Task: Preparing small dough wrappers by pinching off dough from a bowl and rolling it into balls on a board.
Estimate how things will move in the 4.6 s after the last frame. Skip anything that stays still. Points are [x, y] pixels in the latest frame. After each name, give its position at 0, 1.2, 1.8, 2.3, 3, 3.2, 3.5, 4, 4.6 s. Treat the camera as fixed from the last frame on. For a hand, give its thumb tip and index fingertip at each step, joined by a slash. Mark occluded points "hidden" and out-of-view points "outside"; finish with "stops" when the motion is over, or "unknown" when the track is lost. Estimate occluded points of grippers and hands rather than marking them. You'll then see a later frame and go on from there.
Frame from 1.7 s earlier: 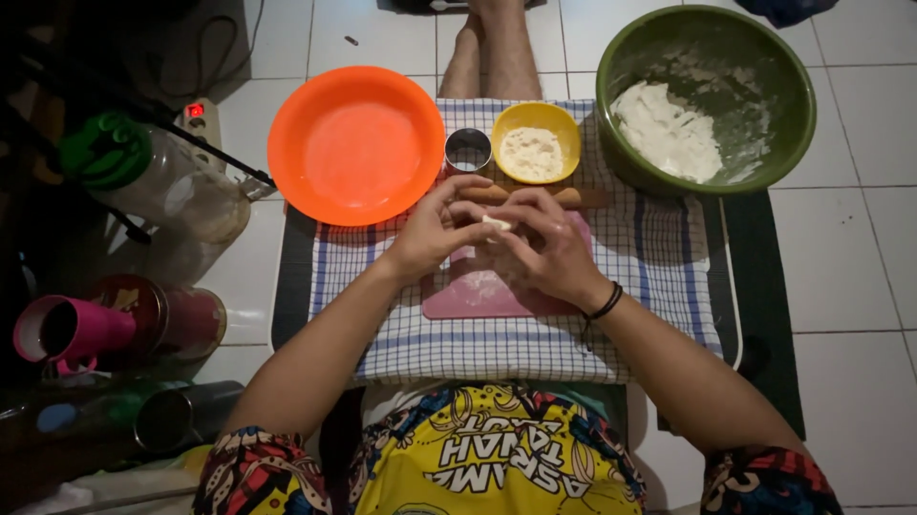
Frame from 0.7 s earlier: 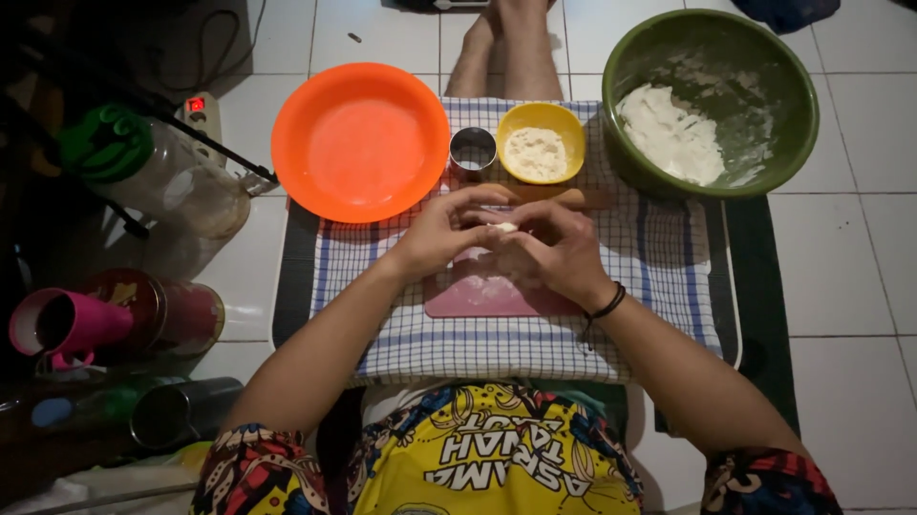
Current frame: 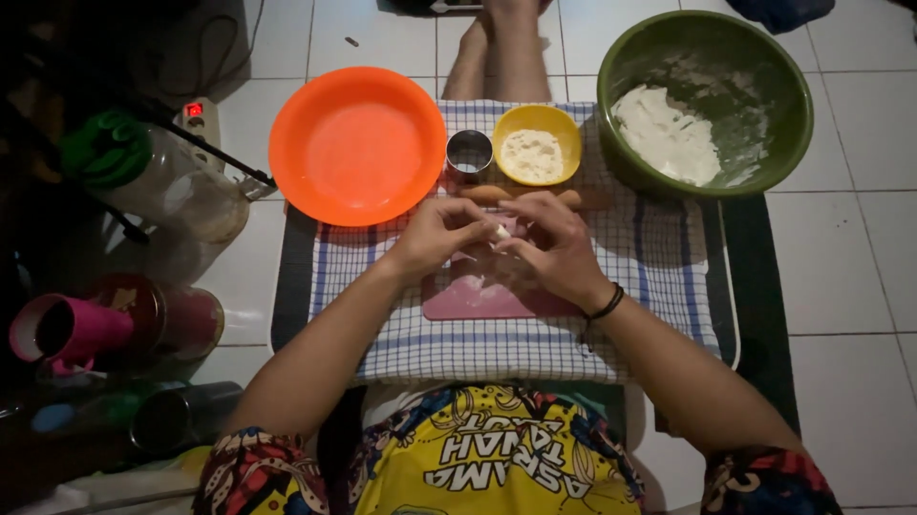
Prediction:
left hand: [494, 228]/[495, 224] [505, 235]/[513, 196] [498, 234]/[509, 199] [501, 238]/[506, 218] [496, 226]/[506, 221] [503, 227]/[514, 213] [500, 229]/[507, 201] [500, 231]/[500, 209] [502, 238]/[502, 200]
right hand: [494, 241]/[499, 203] [495, 248]/[485, 216] [512, 243]/[489, 220] [503, 243]/[493, 217] [497, 244]/[500, 206] [502, 233]/[507, 207] [500, 238]/[499, 217] [496, 245]/[490, 217] [490, 254]/[484, 222]

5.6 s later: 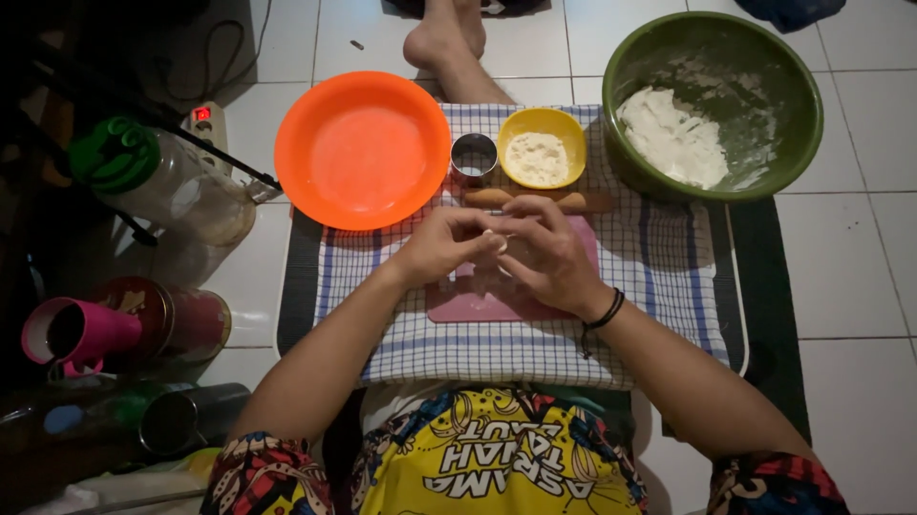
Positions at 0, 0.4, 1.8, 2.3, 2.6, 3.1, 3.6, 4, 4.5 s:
left hand: [501, 245]/[505, 237] [506, 251]/[510, 231] [502, 263]/[503, 240] [500, 227]/[504, 222] [499, 223]/[502, 216] [505, 239]/[504, 224] [509, 244]/[503, 235] [502, 234]/[508, 210] [493, 235]/[495, 231]
right hand: [495, 257]/[491, 223] [499, 250]/[492, 220] [499, 251]/[502, 230] [496, 247]/[504, 213] [501, 242]/[503, 221] [511, 238]/[506, 228] [491, 257]/[493, 233] [507, 244]/[506, 249] [487, 258]/[496, 239]

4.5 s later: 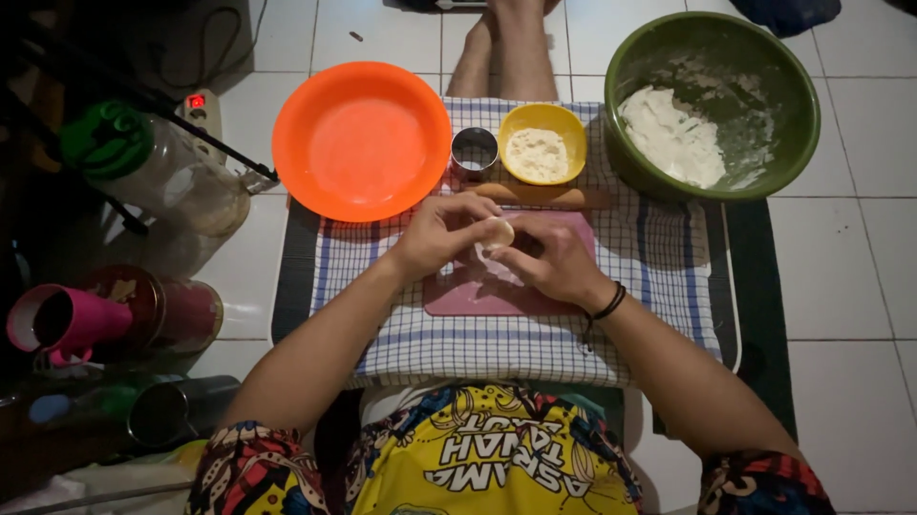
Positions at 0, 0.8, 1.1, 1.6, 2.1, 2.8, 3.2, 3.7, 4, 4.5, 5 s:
left hand: [496, 231]/[497, 227] [505, 237]/[513, 210] [502, 225]/[501, 228] [502, 209]/[507, 206] [506, 222]/[506, 217] [508, 238]/[516, 223] [500, 232]/[501, 228] [494, 207]/[508, 205] [505, 231]/[504, 226] [501, 227]/[502, 226] [504, 236]/[516, 228]
right hand: [490, 254]/[498, 235] [502, 246]/[505, 249] [498, 252]/[504, 251] [497, 238]/[502, 229] [505, 230]/[504, 234] [509, 245]/[515, 253] [500, 249]/[504, 247] [511, 230]/[510, 238] [503, 240]/[503, 244] [501, 246]/[515, 263] [502, 247]/[516, 261]

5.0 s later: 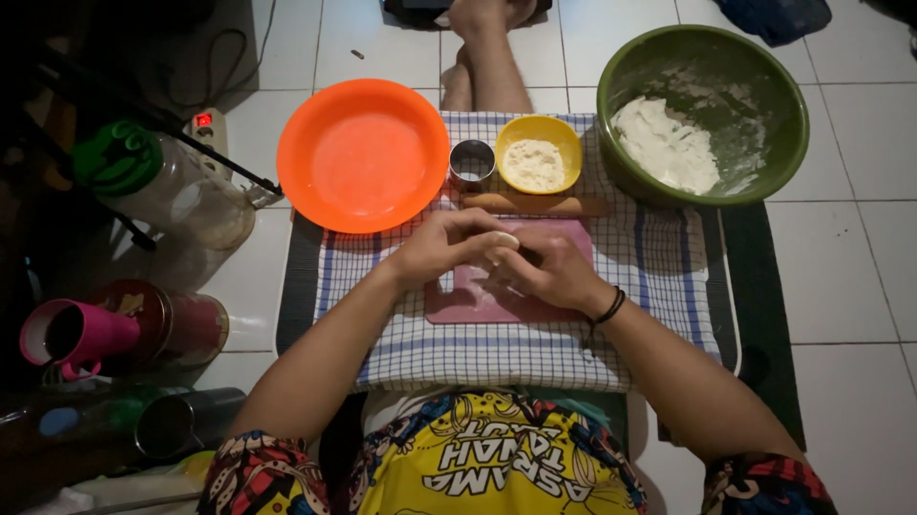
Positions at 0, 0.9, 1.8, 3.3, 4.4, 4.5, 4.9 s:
small piece of white dough: [503, 243] [495, 226] [500, 227] [503, 239] [515, 254] [515, 260] [520, 266]
left hand: [499, 242]/[510, 234] [503, 217]/[511, 211] [502, 225]/[509, 225] [502, 257]/[502, 218] [493, 222]/[492, 225] [494, 221]/[490, 216] [495, 222]/[496, 215]
right hand: [497, 253]/[511, 266] [499, 244]/[497, 238] [517, 195]/[517, 168] [525, 216]/[537, 176] [520, 262]/[515, 245] [520, 267]/[516, 255] [517, 271]/[514, 260]

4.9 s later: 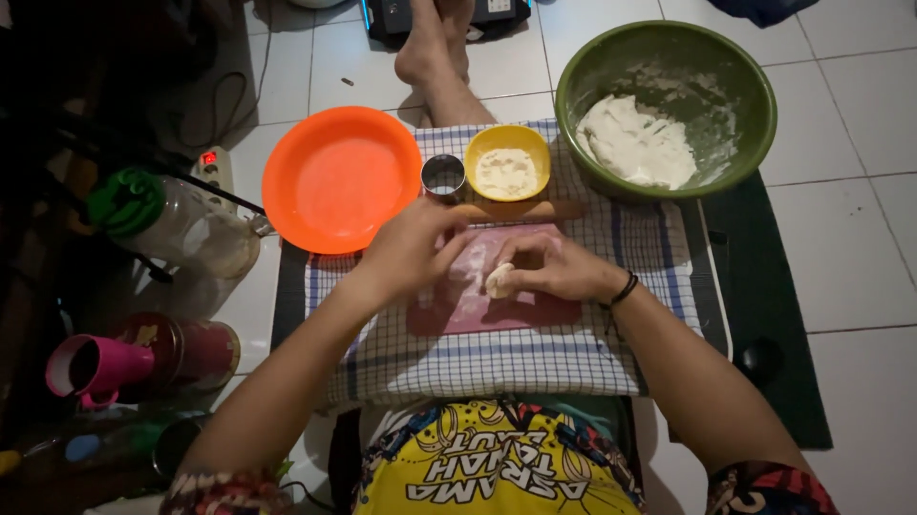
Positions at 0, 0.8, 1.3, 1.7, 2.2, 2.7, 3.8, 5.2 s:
small piece of white dough: [500, 280] [503, 276] [501, 269] [493, 264] [488, 246] [484, 260] [486, 254] [478, 251]
left hand: [469, 241]/[470, 233] [508, 179]/[513, 175] [510, 159]/[505, 178] [488, 278]/[488, 260] [479, 243]/[480, 242] [491, 262]/[488, 263] [481, 254]/[477, 252] [482, 248]/[484, 224]
right hand: [497, 286]/[494, 275] [498, 278]/[495, 265] [499, 273]/[494, 260] [494, 273]/[494, 252] [480, 268]/[491, 256] [477, 275]/[483, 260] [482, 273]/[484, 260] [485, 262]/[484, 258]

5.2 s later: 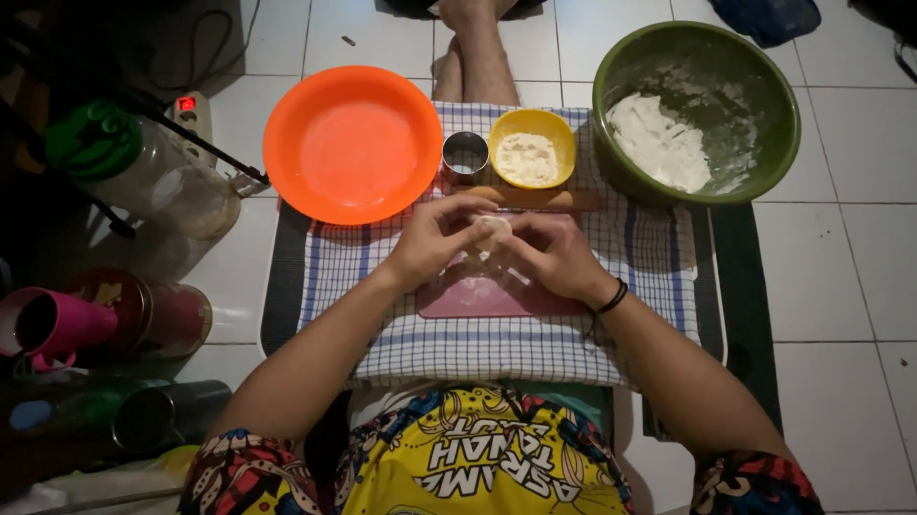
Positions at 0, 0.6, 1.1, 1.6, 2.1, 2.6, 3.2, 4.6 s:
left hand: [498, 229]/[500, 205] [494, 236]/[492, 234] [499, 237]/[499, 222] [501, 233]/[500, 224] [493, 230]/[495, 216] [497, 242]/[499, 223] stops
right hand: [497, 244]/[496, 240] [491, 255]/[494, 239] [506, 232]/[509, 223] [509, 234]/[506, 219] [500, 246]/[499, 209] [501, 234]/[506, 218] stops

